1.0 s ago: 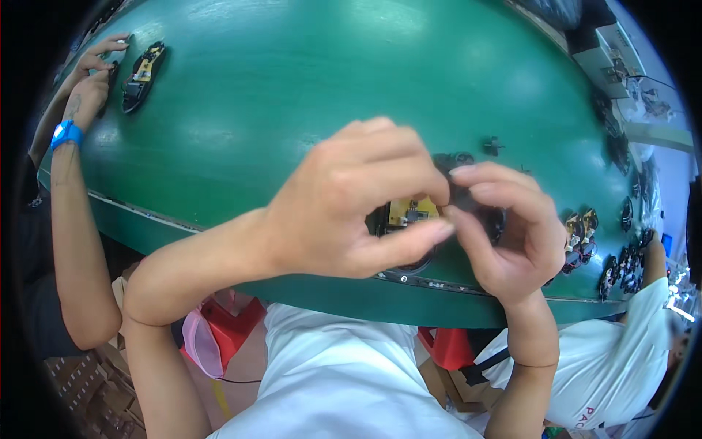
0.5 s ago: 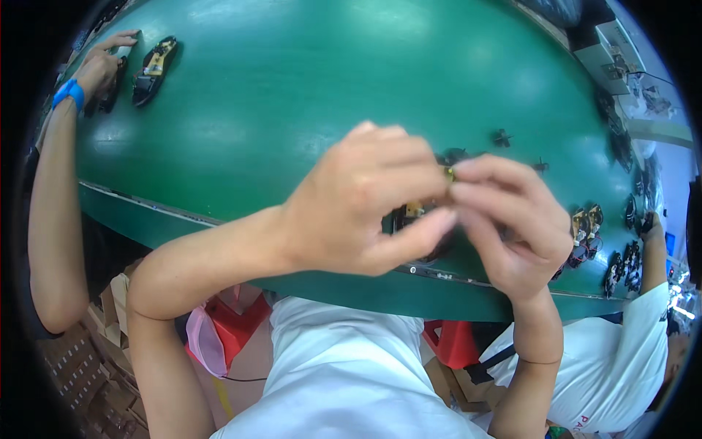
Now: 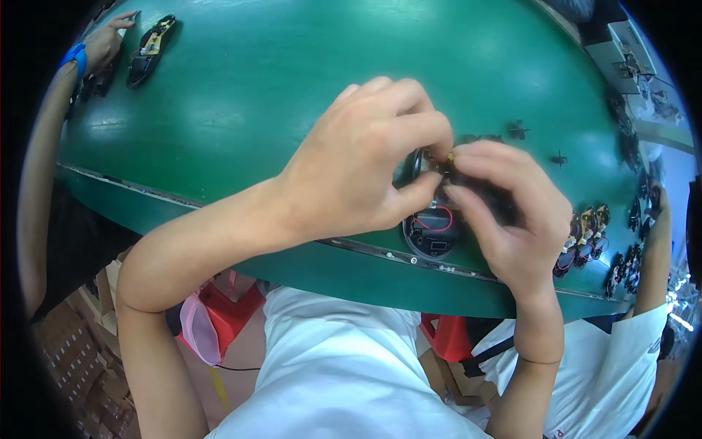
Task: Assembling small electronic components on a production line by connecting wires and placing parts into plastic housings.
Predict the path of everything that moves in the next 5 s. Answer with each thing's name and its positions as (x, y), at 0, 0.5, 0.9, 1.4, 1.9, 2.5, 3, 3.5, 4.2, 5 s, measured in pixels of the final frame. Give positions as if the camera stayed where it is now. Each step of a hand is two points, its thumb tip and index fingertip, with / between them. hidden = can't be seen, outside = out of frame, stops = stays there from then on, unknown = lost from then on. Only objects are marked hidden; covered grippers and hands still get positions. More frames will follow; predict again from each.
open black mouse base with circuit board: (432, 206) (432, 206) (432, 206) (451, 223) (418, 182) (435, 221) (432, 224) (474, 219) (576, 243) (576, 243)
open black mouse base with circuit board: (151, 50) (151, 50) (151, 50) (151, 50) (151, 50) (151, 50) (151, 50) (151, 50) (151, 50) (184, 40)
small black scroll wheel: (448, 167) (448, 171) (446, 179) (443, 175) (420, 149) (446, 191) (439, 188) (479, 181) (549, 223) hidden
pile of black scroll wheels: (488, 181) (488, 181) (488, 181) (488, 181) (488, 181) (514, 137) (503, 182) (539, 179) (629, 173) (490, 149)
left hand: (418, 172)/(430, 152) (415, 179)/(423, 160) (409, 180)/(424, 163) (415, 177)/(424, 160) (382, 138)/(400, 122) (386, 261)/(436, 184) (383, 269)/(410, 204) (440, 260)/(461, 202) (482, 301)/(515, 266) (299, 65)/(267, 30)
right hand: (455, 183)/(468, 161) (462, 189)/(469, 167) (460, 196)/(467, 175) (474, 188)/(474, 156) (513, 209)/(573, 137) (482, 138)/(496, 111) (470, 173)/(487, 153) (519, 157)/(536, 152) (600, 139)/(608, 138) (474, 141)/(484, 123)

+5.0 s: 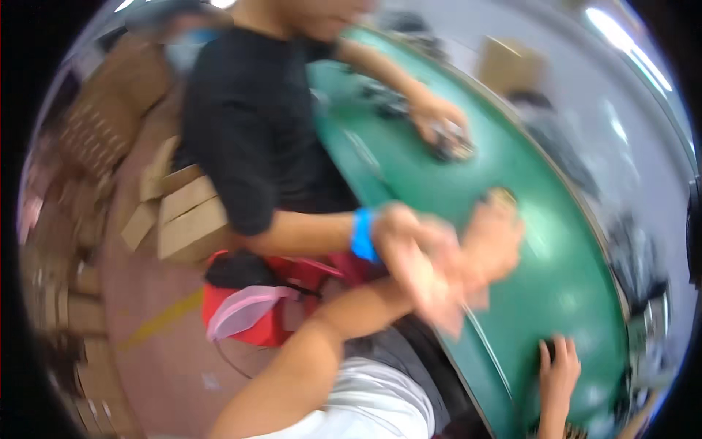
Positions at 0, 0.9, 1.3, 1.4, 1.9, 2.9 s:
open black mouse base with circuit board: (499, 206) (537, 329) (535, 332) (529, 336) stops
pile of black scroll wheels: (551, 350) (554, 344) (562, 340) (563, 340) (559, 344) (560, 358)
small black scroll wheel: hidden hidden hidden hidden (557, 313) (567, 331)
left hand: (511, 264)/(514, 235) (527, 344)/(545, 327) (524, 345)/(547, 315) (531, 338)/(543, 317) (541, 314)/(545, 306) (553, 329)/(561, 324)
right hand: (543, 346)/(552, 340) (549, 337)/(557, 332) (550, 336)/(560, 326) (552, 338)/(562, 326) (545, 344)/(560, 330) (560, 336)/(568, 325)

